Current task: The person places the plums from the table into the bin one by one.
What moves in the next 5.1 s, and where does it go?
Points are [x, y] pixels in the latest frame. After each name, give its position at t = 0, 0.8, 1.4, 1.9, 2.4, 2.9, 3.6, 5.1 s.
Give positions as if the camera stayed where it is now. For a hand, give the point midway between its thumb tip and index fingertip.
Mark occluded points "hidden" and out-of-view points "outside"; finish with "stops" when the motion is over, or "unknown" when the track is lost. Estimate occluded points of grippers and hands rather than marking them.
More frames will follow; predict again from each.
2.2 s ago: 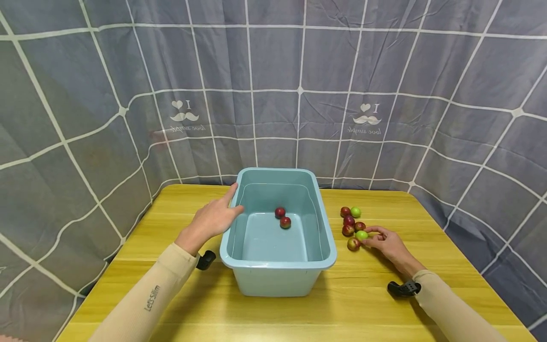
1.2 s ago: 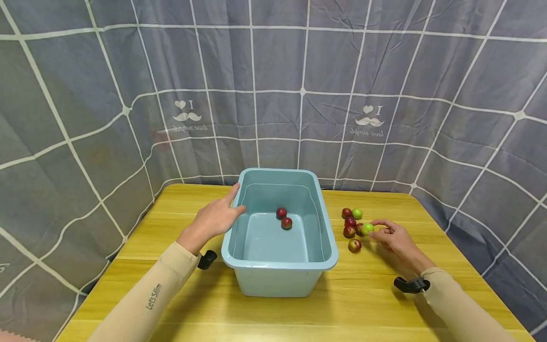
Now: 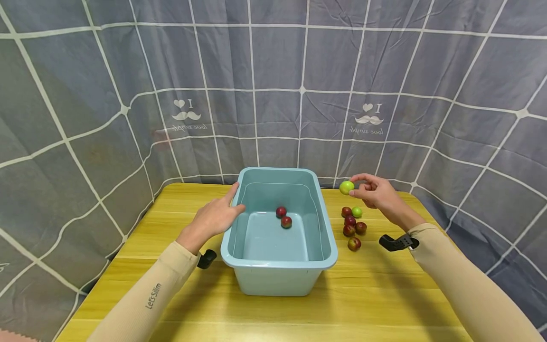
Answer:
green plum: [347, 187] [308, 176] [288, 180] [277, 180] [269, 190] [263, 222] stops
right hand: [347, 188] [307, 177] [286, 181] [274, 181] [266, 190] [268, 189] [295, 185] [344, 205]

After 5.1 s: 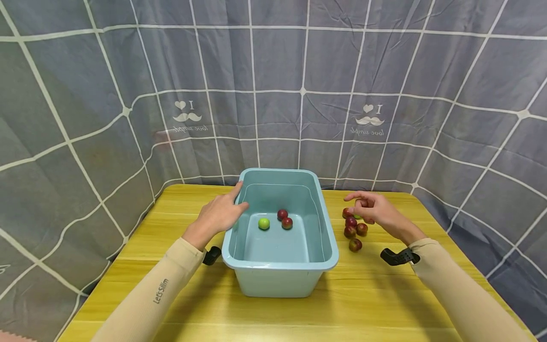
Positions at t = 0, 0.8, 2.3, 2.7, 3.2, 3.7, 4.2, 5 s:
red and yellow plum: [355, 245] [355, 245] [355, 244] [355, 244] [356, 244] [355, 241] [351, 230] [341, 205]
right hand: [345, 206] [353, 227] [352, 243] [353, 243] [354, 243] [353, 241] [350, 229] [340, 205]

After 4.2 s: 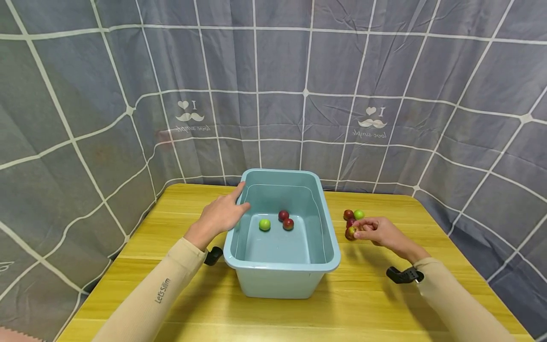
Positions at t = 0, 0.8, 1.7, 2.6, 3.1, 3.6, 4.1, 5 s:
red and yellow plum: [352, 232] [342, 207] [312, 195] [284, 204] [280, 217] [277, 227] stops
right hand: [351, 231] [341, 207] [310, 197] [281, 207] [277, 220] [276, 220] [283, 211] [318, 200]

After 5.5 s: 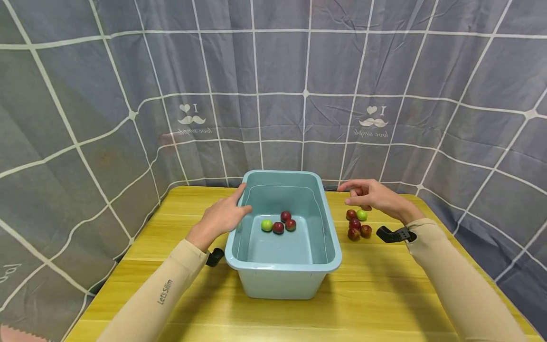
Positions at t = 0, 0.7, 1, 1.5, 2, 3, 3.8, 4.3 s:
right hand: [340, 196] [357, 202] [361, 205] [365, 209] [363, 211] [360, 215] [362, 215] [364, 213]

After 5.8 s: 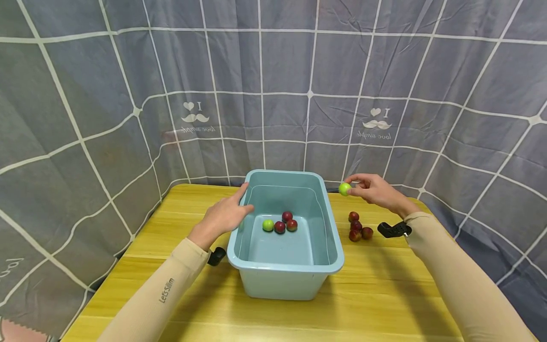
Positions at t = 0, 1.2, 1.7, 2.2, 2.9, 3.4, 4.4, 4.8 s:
green plum: [344, 189] [305, 189] [298, 189] [273, 242] stops
right hand: [343, 189] [300, 190] [297, 192] [300, 189] [327, 188] [350, 198] [364, 220] [367, 227]

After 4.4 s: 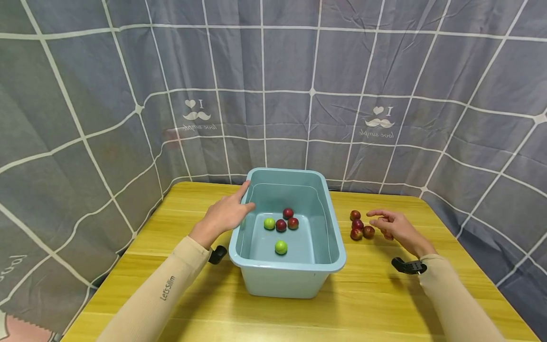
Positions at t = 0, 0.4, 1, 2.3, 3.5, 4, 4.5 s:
red plum: [368, 232] [368, 232] [369, 232] [374, 233] [366, 207] [357, 195] [339, 188]
right hand: [366, 219] [368, 225] [367, 229] [371, 232] [363, 207] [355, 195] [335, 189]

